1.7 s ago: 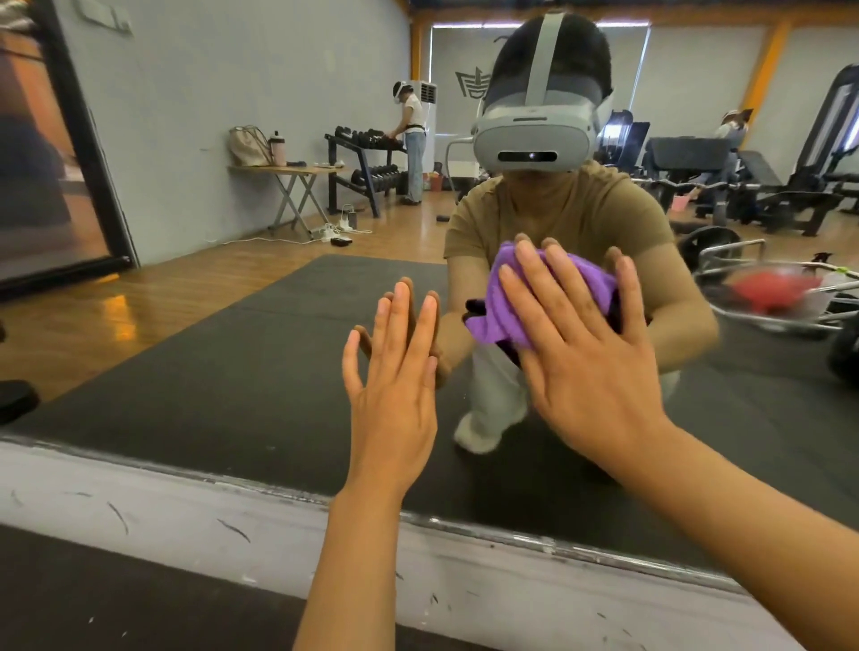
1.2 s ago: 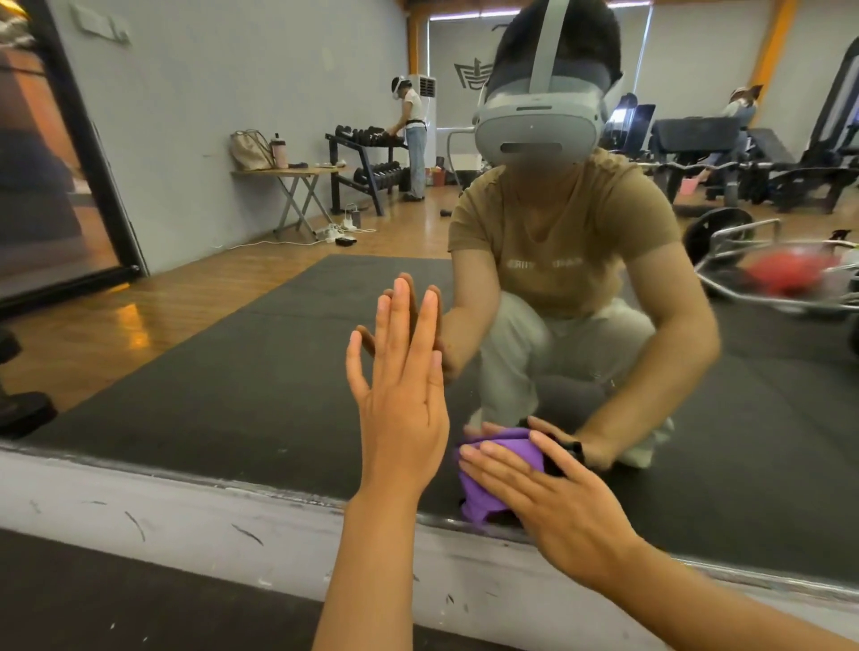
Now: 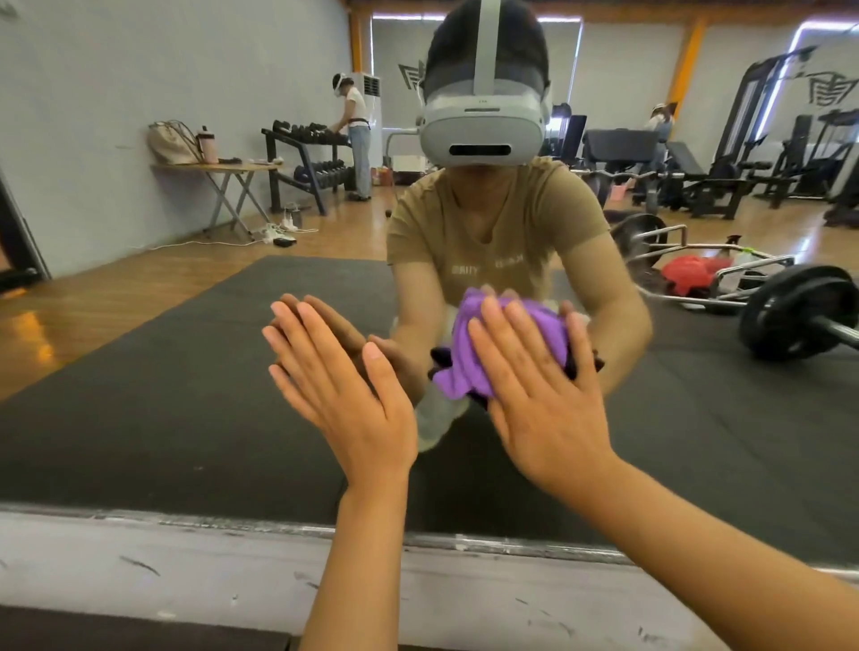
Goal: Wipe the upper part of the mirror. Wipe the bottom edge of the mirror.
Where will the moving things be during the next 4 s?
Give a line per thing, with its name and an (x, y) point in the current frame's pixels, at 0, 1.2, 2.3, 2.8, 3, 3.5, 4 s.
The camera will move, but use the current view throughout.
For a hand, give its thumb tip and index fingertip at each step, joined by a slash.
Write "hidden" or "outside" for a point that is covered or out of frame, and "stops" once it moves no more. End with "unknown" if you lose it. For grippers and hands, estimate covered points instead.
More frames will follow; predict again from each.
purple cleaning cloth: (506, 346) (566, 451) (722, 405) outside outside hidden hidden
left hand: (361, 344)/(294, 309) (444, 355)/(371, 312) (638, 344)/(621, 264) outside unknown
right hand: (495, 375)/(484, 316) (559, 474)/(547, 423) (693, 429)/(703, 369) outside outside unknown

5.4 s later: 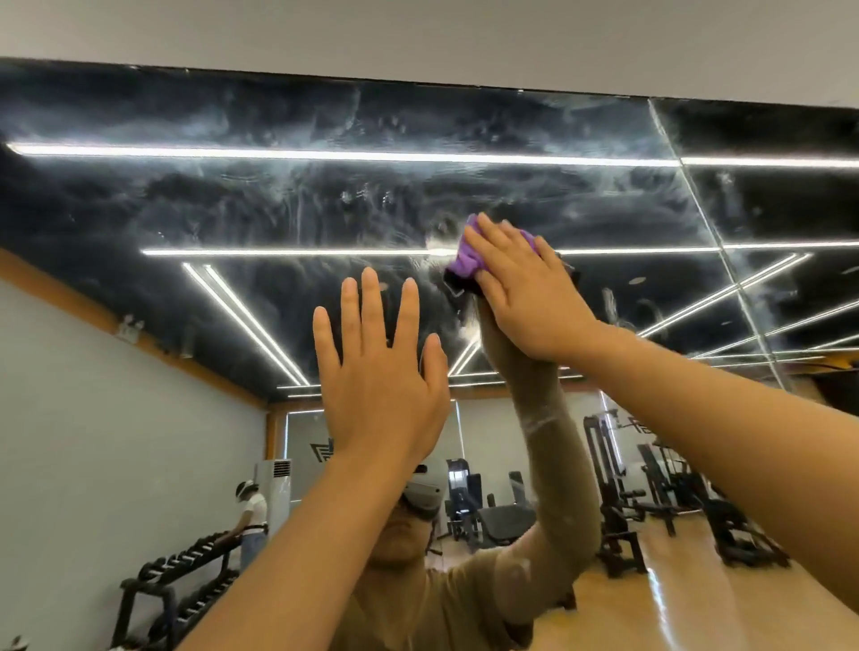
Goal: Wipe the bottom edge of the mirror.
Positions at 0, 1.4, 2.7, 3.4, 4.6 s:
purple cleaning cloth: (494, 255) (607, 246) (677, 233) (741, 377) (686, 254)
left hand: (430, 334)/(397, 273) (519, 322)/(467, 265) (541, 317)/(464, 270) (534, 322)/(460, 273) (527, 333)/(465, 277)
right hand: (477, 266)/(468, 222) (598, 261)/(574, 220) (676, 244)/(645, 208) (716, 407)/(698, 348) (666, 270)/(655, 224)

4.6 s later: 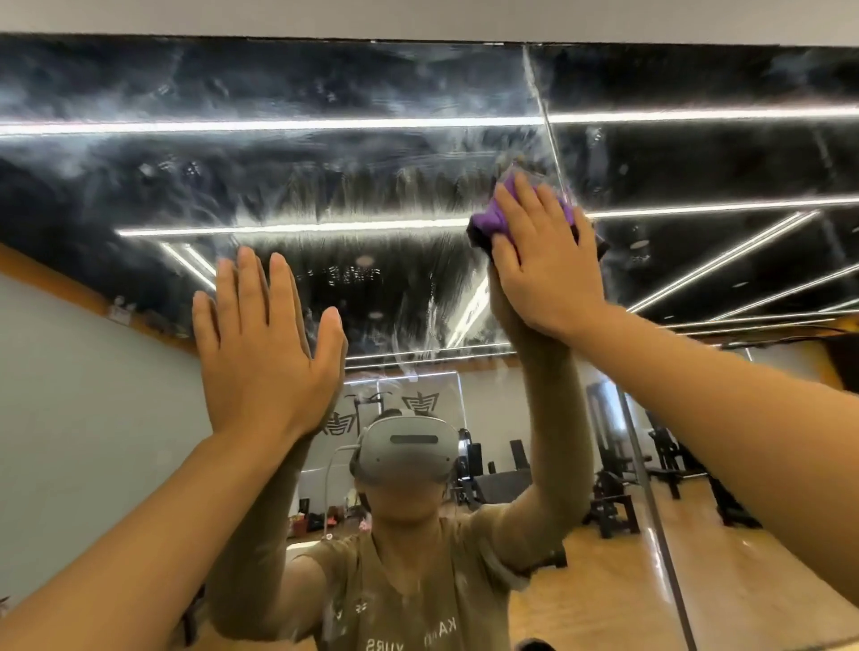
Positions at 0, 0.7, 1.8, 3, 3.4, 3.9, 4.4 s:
purple cleaning cloth: (526, 217) (493, 266) (447, 217) (457, 279) (459, 373) (443, 358) (443, 310)
left hand: (324, 309)/(267, 250) (326, 307)/(269, 247) (289, 326)/(267, 259) stops
right hand: (498, 235)/(501, 185) (477, 288)/(460, 236) (434, 233)/(414, 186) (442, 306)/(430, 250) (439, 400)/(427, 340) (419, 383)/(416, 325) (418, 325)/(418, 268)

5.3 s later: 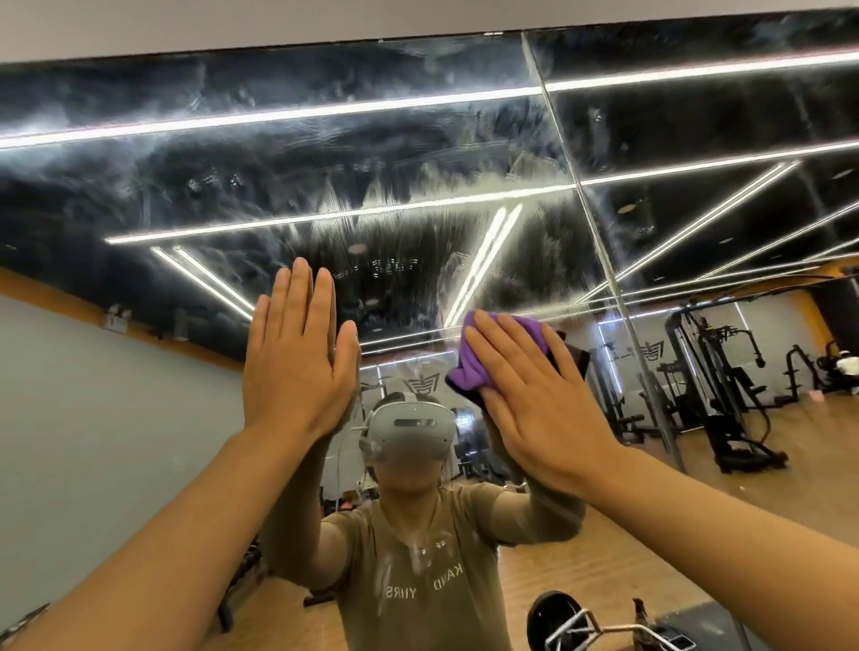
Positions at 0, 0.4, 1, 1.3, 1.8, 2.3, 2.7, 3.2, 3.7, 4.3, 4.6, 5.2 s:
purple cleaning cloth: (502, 352) (443, 251) (412, 430) (411, 227) (395, 492) (395, 247) (383, 497) (344, 265) (331, 473) (312, 268) (322, 358) (362, 436)
left hand: (348, 320)/(317, 262) (334, 338)/(315, 271) (306, 377)/(289, 312) (298, 380)/(281, 317) (283, 378)/(267, 318) (277, 386)/(264, 325) (270, 388)/(260, 326) (249, 403)/(239, 339) (219, 397)/(200, 337) (216, 401)/(201, 338) (218, 403)/(203, 341) (229, 408)/(202, 345)
right hand: (482, 381)/(470, 326) (418, 272)/(410, 220) (416, 465)/(367, 426) (386, 243)/(376, 194) (409, 525)/(354, 497) (370, 267)/(365, 216) (379, 541)/(332, 491) (327, 285)/(303, 248) (332, 516)/(285, 467) (297, 294)/(276, 255) (313, 389)/(292, 338) (361, 472)/(321, 428)

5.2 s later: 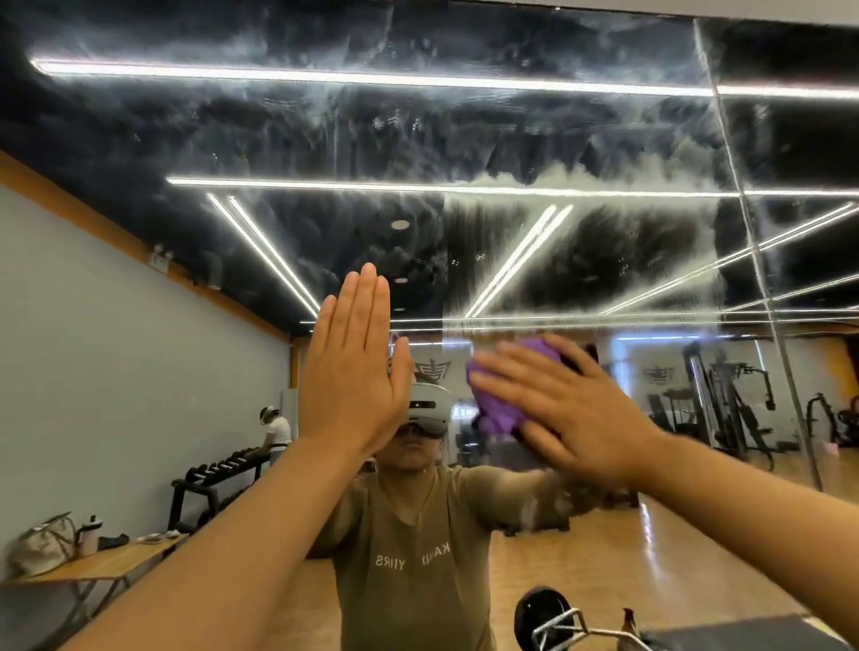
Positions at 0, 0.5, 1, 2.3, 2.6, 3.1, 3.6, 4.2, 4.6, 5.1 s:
purple cleaning cloth: (515, 383) (468, 243) (602, 234) (481, 282) (557, 275) (620, 291) (564, 331) (666, 324) (456, 400) (676, 336)
left hand: (403, 335)/(378, 275) (402, 336)/(379, 273) (401, 337)/(379, 274) (404, 338)/(377, 278) (404, 337)/(376, 277) (418, 337)/(377, 272) (404, 342)/(378, 277) (423, 340)/(373, 278) stops
right hand: (512, 415)/(474, 369) (436, 270)/(439, 214) (564, 232)/(612, 191) (452, 309)/(448, 260) (538, 307)/(523, 260) (586, 303)/(603, 248) (542, 361)/(532, 305) (629, 339)/(651, 280) (445, 445)/(425, 384) (650, 361)/(642, 305)

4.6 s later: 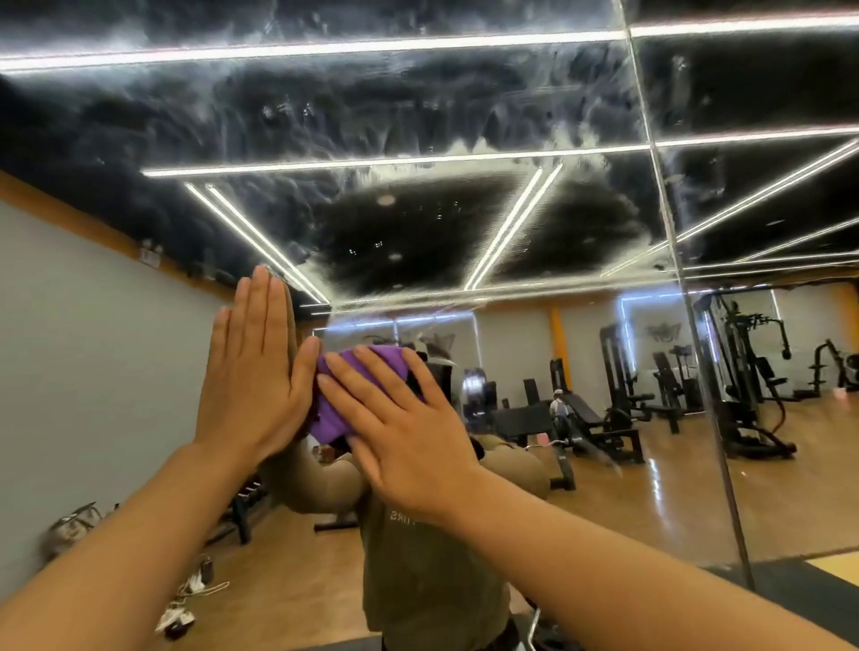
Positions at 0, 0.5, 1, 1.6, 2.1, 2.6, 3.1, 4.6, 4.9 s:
purple cleaning cloth: (362, 387) (579, 308) (482, 346) (511, 314) (435, 337) (432, 487) (422, 353) (453, 268) (463, 443)
left hand: (314, 335)/(271, 270) (318, 336)/(272, 274) (328, 339)/(266, 271) (327, 338)/(269, 274) (329, 337)/(266, 270) (328, 339)/(267, 275) (333, 385)/(280, 317) (339, 442)/(289, 376) (350, 436)/(288, 376)
right hand: (350, 430)/(331, 373) (555, 335)/(548, 279) (457, 379)/(449, 312) (493, 336)/(482, 282) (429, 365)/(400, 316) (448, 524)/(398, 483) (403, 387)/(388, 328) (426, 294)/(430, 236) (442, 483)/(429, 421)

